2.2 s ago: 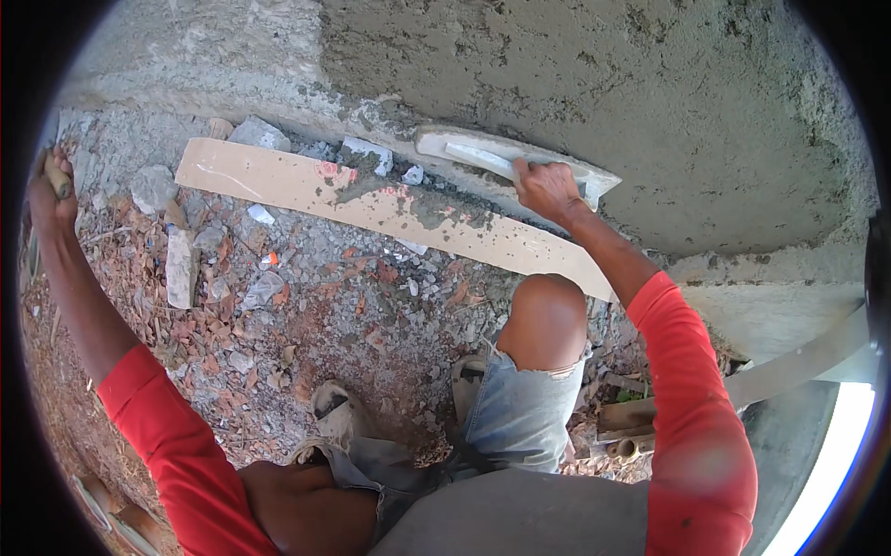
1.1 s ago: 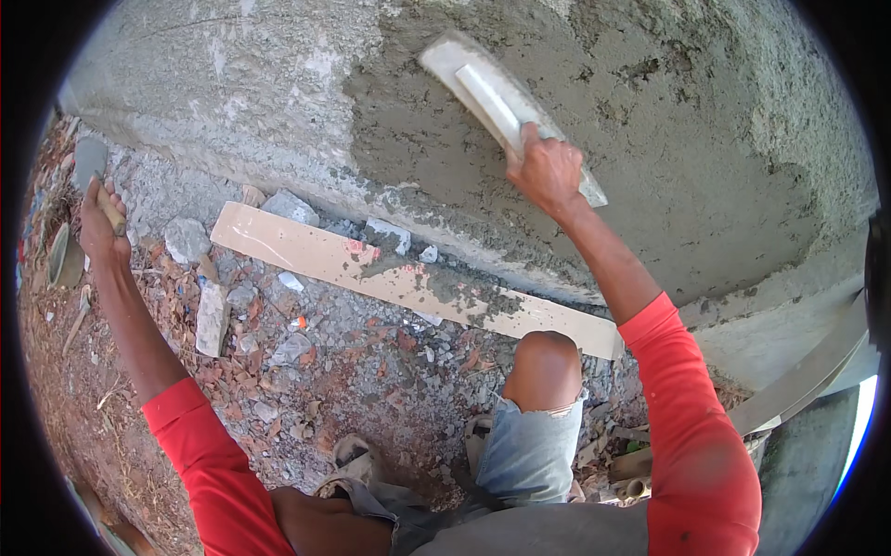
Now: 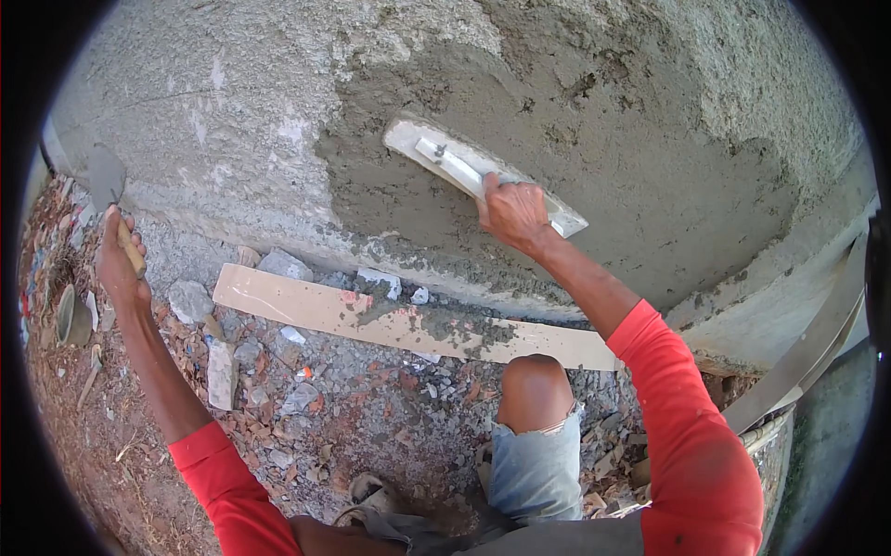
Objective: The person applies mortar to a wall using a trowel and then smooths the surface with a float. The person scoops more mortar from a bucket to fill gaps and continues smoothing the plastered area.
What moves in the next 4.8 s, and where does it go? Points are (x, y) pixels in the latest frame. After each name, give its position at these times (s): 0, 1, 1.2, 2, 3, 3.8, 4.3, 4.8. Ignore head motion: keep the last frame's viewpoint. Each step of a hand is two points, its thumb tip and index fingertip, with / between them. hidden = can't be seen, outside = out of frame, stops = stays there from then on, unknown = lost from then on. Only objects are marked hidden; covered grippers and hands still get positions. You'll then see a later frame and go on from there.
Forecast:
white rectangular plastering float: (484, 177) (539, 210) (502, 158) (508, 133) (558, 125) (587, 107) (614, 110) (645, 136)
pointed trowel with wooden handle: (113, 203) (96, 224) (119, 206) (128, 207) (151, 196) (163, 182) (168, 198) (168, 184)
left hand: (115, 208)/(121, 206) (99, 220)/(106, 217) (122, 210)/(128, 208) (128, 204)/(134, 201) (155, 198)/(160, 198) (169, 185)/(172, 185) (171, 199)/(176, 199) (172, 187)/(176, 187)
right hand: (492, 191)/(504, 183) (549, 218)/(553, 208) (513, 178)/(522, 167) (523, 160)/(534, 147) (566, 148)/(590, 141) (599, 132)/(621, 123) (631, 143)/(651, 139) (651, 146)/(672, 138)

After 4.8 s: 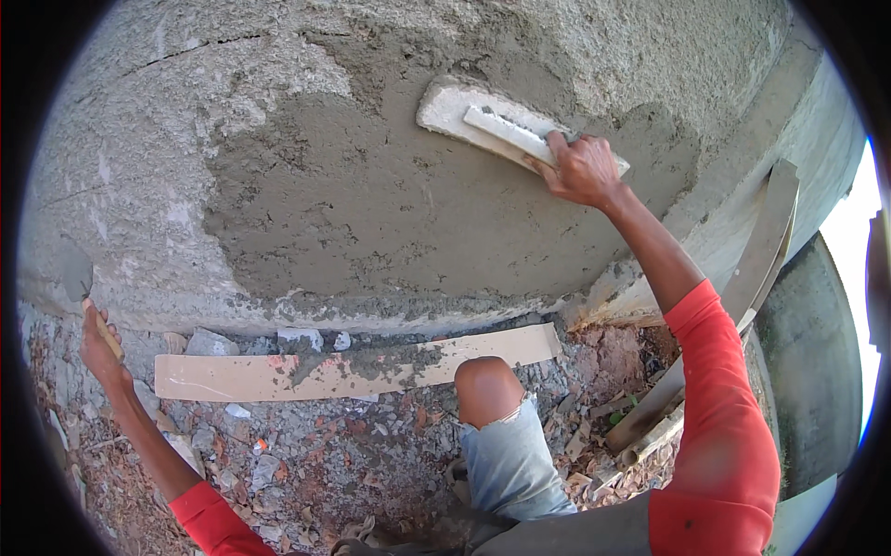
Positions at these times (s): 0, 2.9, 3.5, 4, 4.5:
white rectangular plastering float: (518, 133) (434, 268) (429, 396) (412, 439) (412, 439)
long thin beige board: (362, 371) (362, 371) (362, 371) (330, 371) (330, 384)
right hand: (525, 143)/(547, 128) (460, 272)/(454, 264) (448, 394)/(439, 379) (427, 356)/(424, 336) (434, 373)/(439, 358)

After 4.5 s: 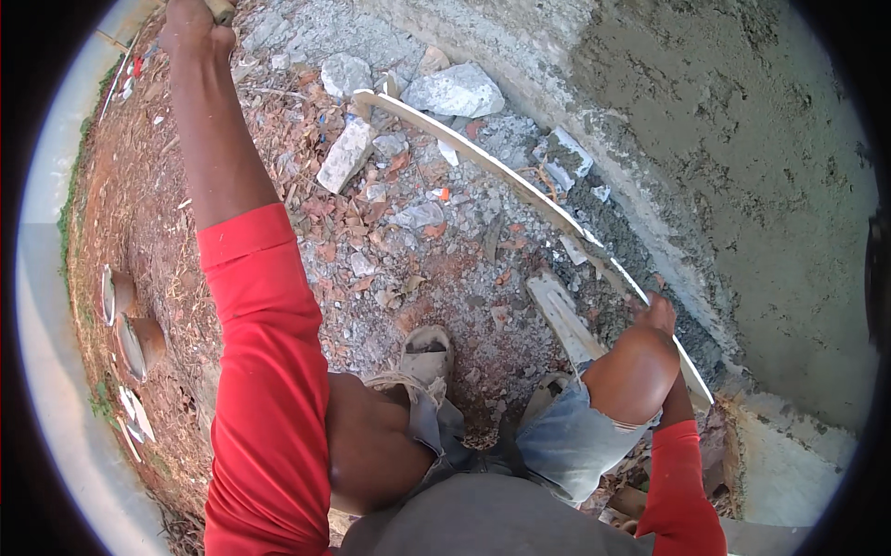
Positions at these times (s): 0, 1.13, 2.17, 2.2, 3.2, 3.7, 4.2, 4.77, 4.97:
white rectangular plastering float: (568, 324) (568, 324) (557, 314) (559, 313) (592, 156) (407, 267) stops
pointed trowel with wooden handle: (217, 10) (165, 22) (201, 5) (202, 6) outside (300, 209) (518, 244) (731, 475) (757, 516)
long thin beige board: (546, 208) (579, 190) (548, 160) stops
left hand: outside (157, 10)/(167, 3) outside outside outside/(307, 8) (314, 234)/(309, 243) (261, 417)/(275, 393) (172, 451)/(180, 452) (159, 405)/(165, 402)
right hand: (627, 296)/(641, 290) (615, 284)/(631, 252) (580, 350)/(592, 335) (582, 352)/(593, 337) (597, 162)/(604, 145) (387, 233)/(402, 236) (507, 287)/(514, 293) (759, 482)/(766, 466) (750, 554)/(762, 552)

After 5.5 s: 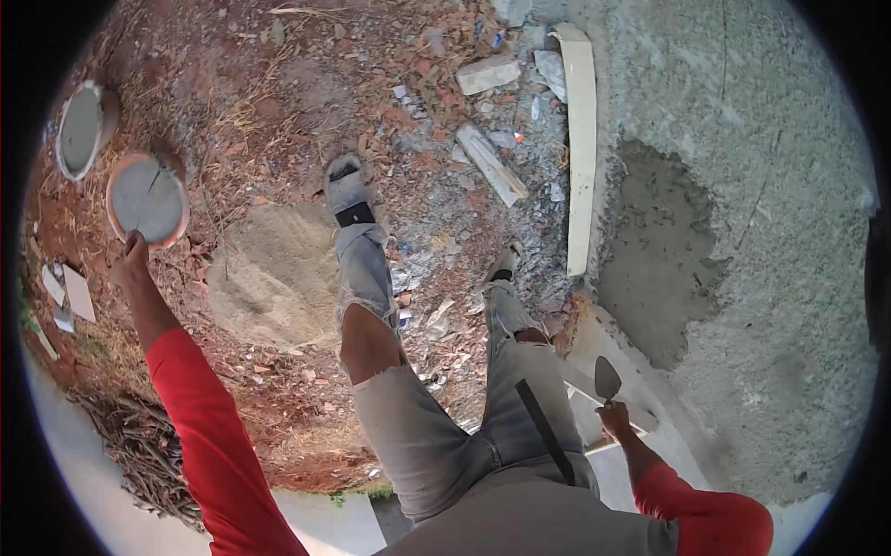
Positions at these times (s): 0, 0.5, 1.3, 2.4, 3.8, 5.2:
pointed trowel with wooden handle: (608, 393) (518, 406) (488, 430) (559, 211) (618, 265) (594, 220)
orange bucket of mortar: (148, 199) (365, 216) (562, 213) (548, 181) stops
left hand: (122, 245)/(125, 240) (294, 244)/(304, 256) (561, 203)/(551, 203) (529, 128)/(523, 114) (511, 296)/(503, 289) (510, 280)/(501, 274)
right hand: (595, 406)/(601, 407) (514, 420)/(516, 418) (480, 437)/(482, 444) (558, 227)/(559, 223) (620, 268)/(617, 275) (598, 231)/(599, 232)

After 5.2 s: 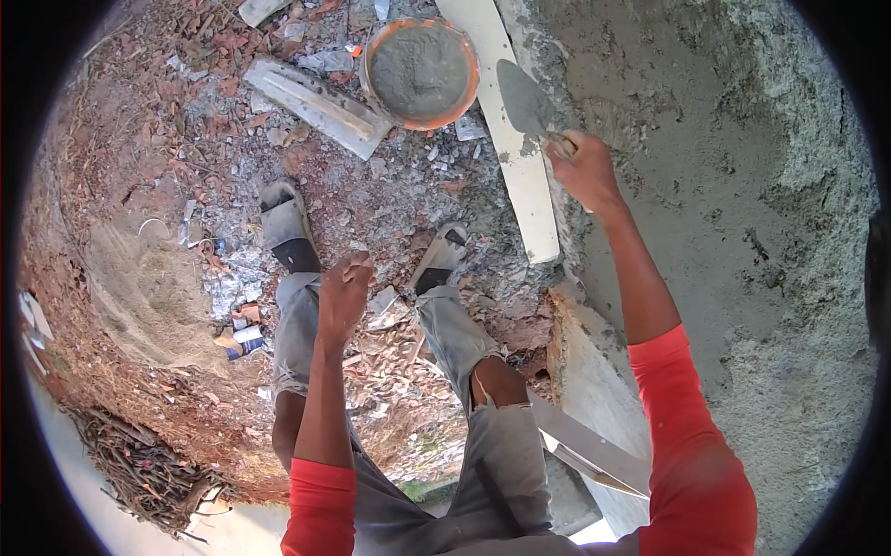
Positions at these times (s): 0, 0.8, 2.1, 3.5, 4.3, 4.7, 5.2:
pointed trowel with wooden handle: (540, 122) (572, 87) (558, 81) (499, 118) (585, 203) (498, 108) (446, 90)
left hand: (367, 260)/(365, 252) (357, 236)/(353, 229) (337, 247)/(337, 237) (362, 257)/(359, 249) (357, 240)/(356, 230) (343, 247)/(344, 240) (342, 240)/(342, 232)
right hand: (553, 143)/(560, 148) (579, 94)/(577, 109) (561, 93)/(565, 105) (517, 140)/(527, 140) (616, 217)/(615, 239) (515, 127)/(525, 130) (457, 121)/(470, 116)

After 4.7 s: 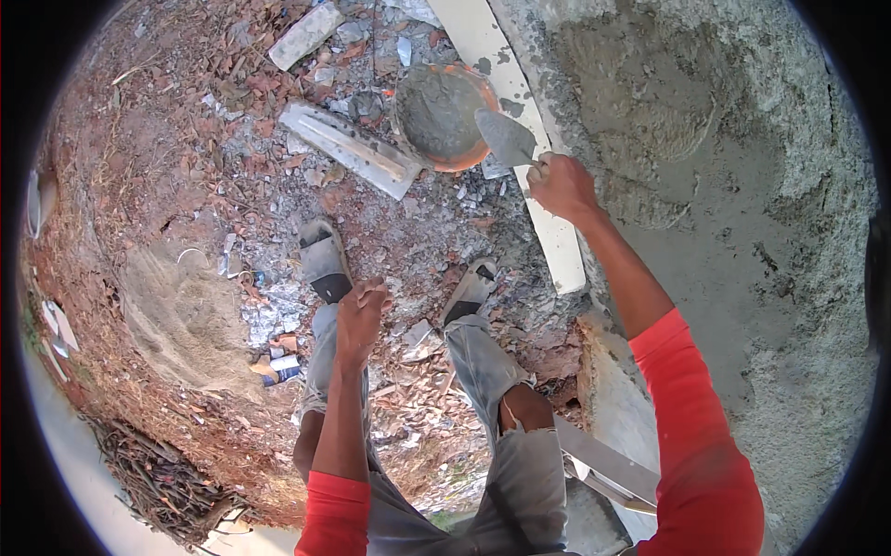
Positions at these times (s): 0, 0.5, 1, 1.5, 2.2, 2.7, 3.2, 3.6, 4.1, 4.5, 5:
pointed trowel with wooden handle: (518, 149) (471, 135) (769, 169) (486, 107) (501, 258) (634, 307) (475, 113) (489, 143) (614, 391) (795, 390) (491, 113)
left hand: (380, 282)/(380, 276) (378, 276)/(378, 269) (401, 277)/(400, 270) (388, 276)/(388, 271) (383, 294)/(382, 285) (389, 304)/(384, 296) (388, 286)/(385, 280) (367, 280)/(370, 275) (238, 373)/(242, 363) (322, 384)/(322, 367) (390, 326)/(383, 315)
right hand: (535, 166)/(544, 168) (482, 165)/(493, 159) (755, 169)/(745, 186) (462, 132)/(472, 129) (521, 280)/(529, 281) (639, 320)/(635, 329) (457, 139)/(467, 132) (485, 166)/(495, 166) (645, 424)/(644, 401) (795, 403)/(781, 406) (504, 132)/(514, 122)

